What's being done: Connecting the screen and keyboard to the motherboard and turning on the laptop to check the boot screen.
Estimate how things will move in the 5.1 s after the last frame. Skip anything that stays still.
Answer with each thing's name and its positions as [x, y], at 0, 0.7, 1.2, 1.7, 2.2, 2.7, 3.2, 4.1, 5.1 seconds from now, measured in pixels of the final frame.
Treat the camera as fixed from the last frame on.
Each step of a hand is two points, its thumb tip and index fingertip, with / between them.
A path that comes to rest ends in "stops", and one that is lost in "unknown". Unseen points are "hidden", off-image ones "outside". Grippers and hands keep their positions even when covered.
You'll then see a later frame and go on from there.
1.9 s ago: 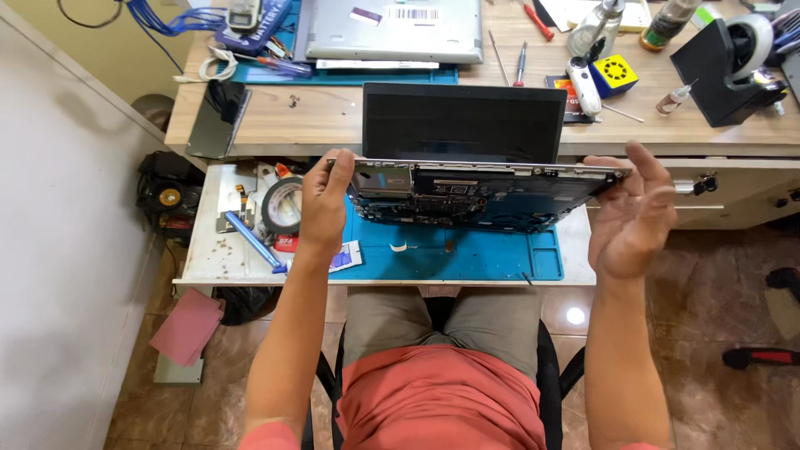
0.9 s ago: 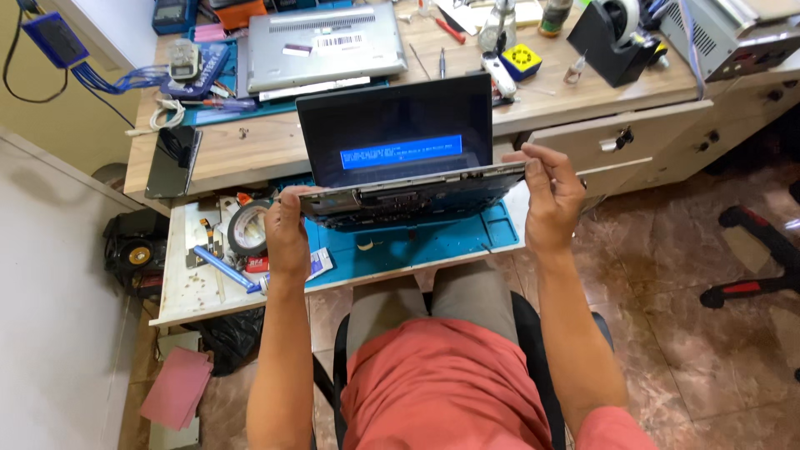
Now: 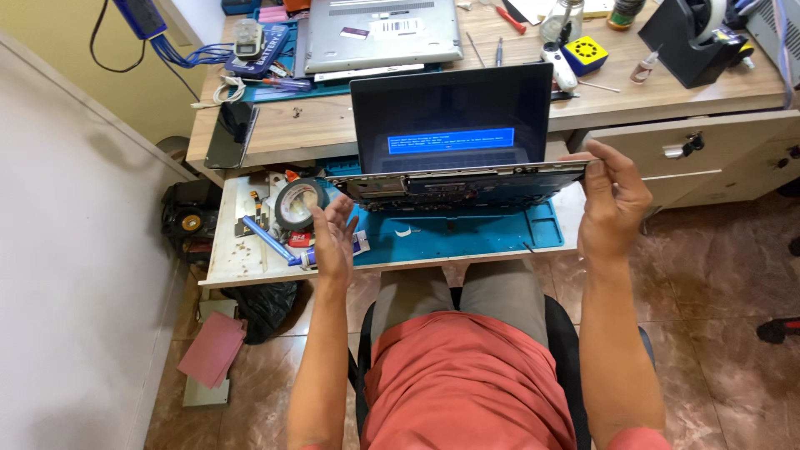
left hand: [309, 217]/[346, 200] [325, 221]/[338, 205] [325, 222]/[343, 202] [324, 226]/[345, 207] [326, 224]/[340, 209] [408, 225]/[429, 210] [454, 212]/[440, 201] [456, 207]/[440, 194] [449, 181]/[448, 165]
right hand: [595, 166]/[594, 147] [595, 183]/[594, 165] [599, 205]/[597, 186] [599, 210]/[600, 186] [505, 142]/[497, 108] [477, 83]/[476, 47] [466, 84]/[482, 100] [468, 87]/[485, 100] [479, 91]/[483, 92]

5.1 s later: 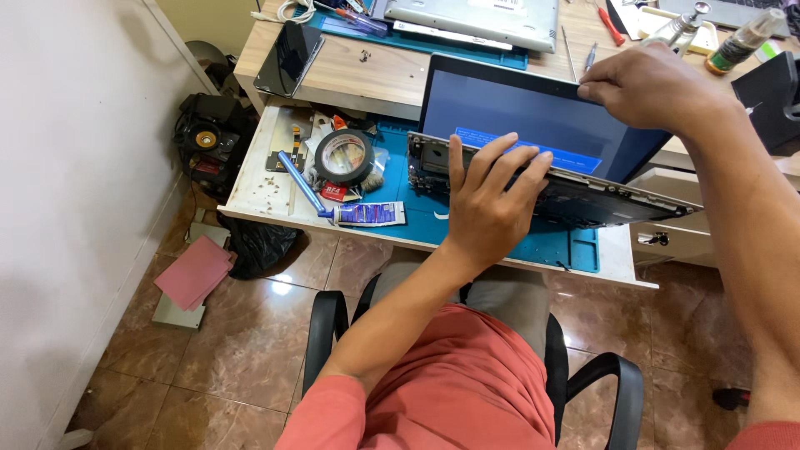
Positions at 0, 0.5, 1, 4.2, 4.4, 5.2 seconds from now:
silver Lenovo laptop with exposed motherboard: [538, 153] [540, 149] [537, 151] [491, 206] [531, 146] [549, 107]
right hand: [586, 92]/[585, 94] [587, 90]/[582, 90] [601, 100]/[598, 89] [602, 239]/[585, 223] [631, 234]/[643, 198] [639, 165]/[610, 157]

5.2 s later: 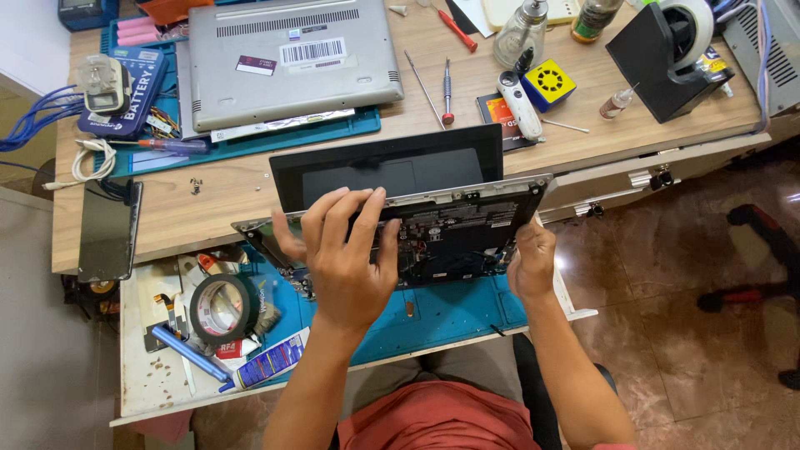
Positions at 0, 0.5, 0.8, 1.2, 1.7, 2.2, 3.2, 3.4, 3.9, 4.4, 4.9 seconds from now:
silver Lenovo laptop with exposed motherboard: [402, 219] [396, 219] [405, 221] [403, 215] [400, 217] [400, 232] [421, 283] [419, 283] stops
left hand: [394, 223]/[384, 195] [304, 229]/[251, 205] [295, 254]/[283, 238] [298, 254]/[290, 242] [301, 256]/[289, 242] [300, 275]/[304, 274] [325, 309]/[325, 314] [323, 307]/[323, 310] [315, 312]/[316, 311] [322, 314]/[320, 312] [325, 357]/[321, 334]
right hand: [528, 226]/[499, 215] [519, 210]/[494, 210] [521, 208]/[503, 201] [499, 205]/[508, 191] [496, 205]/[507, 188] [502, 219]/[505, 200] [502, 281]/[523, 250] [502, 280]/[528, 245] [502, 281]/[527, 250] [505, 283]/[536, 247] [494, 308]/[512, 267]

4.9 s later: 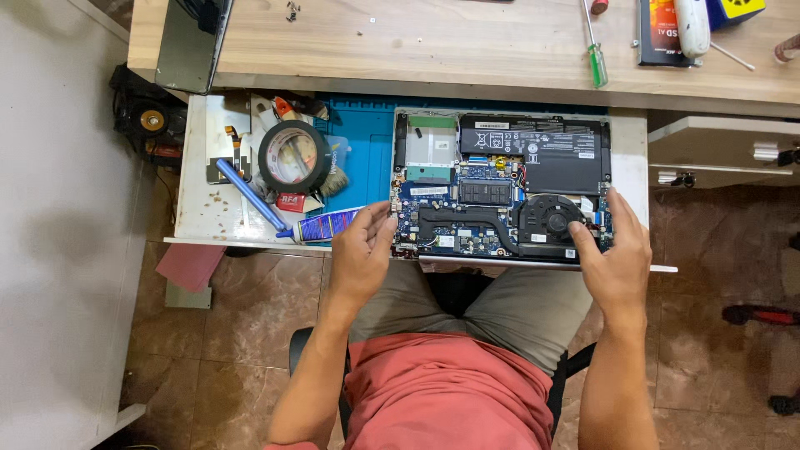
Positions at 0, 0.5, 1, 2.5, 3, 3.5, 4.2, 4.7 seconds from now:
long green-handled screwdriver: [590, 35] [590, 35] [590, 35] [583, 27] [689, 163] outside outside outside
left hand: [393, 229]/[389, 209] [407, 277]/[380, 244] [386, 270]/[378, 269] [411, 255]/[418, 256] [409, 250]/[414, 259] [414, 252]/[416, 259] [416, 256]/[422, 257] [416, 261]/[422, 259]
right hand: [578, 231]/[613, 195] [585, 230]/[618, 202] [579, 229]/[607, 204] [577, 61]/[600, 67] [697, 185]/[718, 182] outside outside outside

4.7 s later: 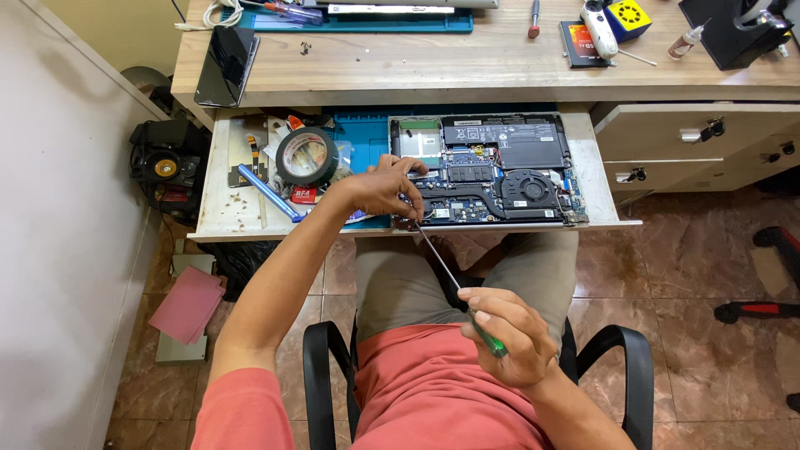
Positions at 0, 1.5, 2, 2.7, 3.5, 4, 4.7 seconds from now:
long green-handled screwdriver: [462, 291] [442, 302] [438, 304] stops
right hand: [469, 334]/[481, 326] [441, 362]/[431, 372] [439, 381]/[433, 379] [436, 382]/[437, 381] [432, 384]/[433, 385] [437, 386]/[436, 383] [422, 374]/[432, 380]

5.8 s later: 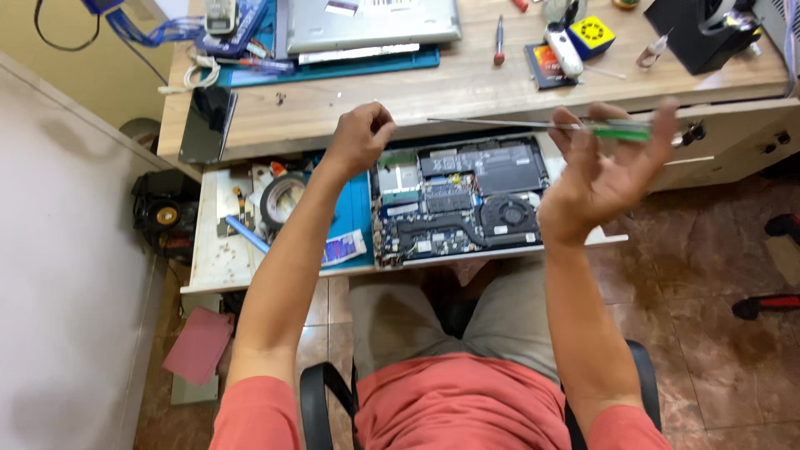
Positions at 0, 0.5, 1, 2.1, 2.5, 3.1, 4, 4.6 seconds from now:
long green-handled screwdriver: [544, 125] [535, 74] [527, 73] [529, 73] [549, 134] [466, 318] [398, 356] [397, 366]
tiny dark screw: [429, 120] [436, 87] [431, 89] [421, 92] [399, 109] stops
left hand: [396, 136]/[394, 138] [409, 113]/[410, 111] [396, 112]/[402, 103] [415, 103]/[418, 101] [388, 113]/[387, 123] [372, 263]/[390, 263] [381, 268]/[398, 251] [383, 270]/[397, 242]
right hand: [588, 137]/[676, 123] [573, 79]/[636, 52] [562, 78]/[618, 49] [566, 77]/[623, 50] [584, 142]/[661, 118] [496, 342]/[538, 353] outside/[399, 430] [388, 442]/outside

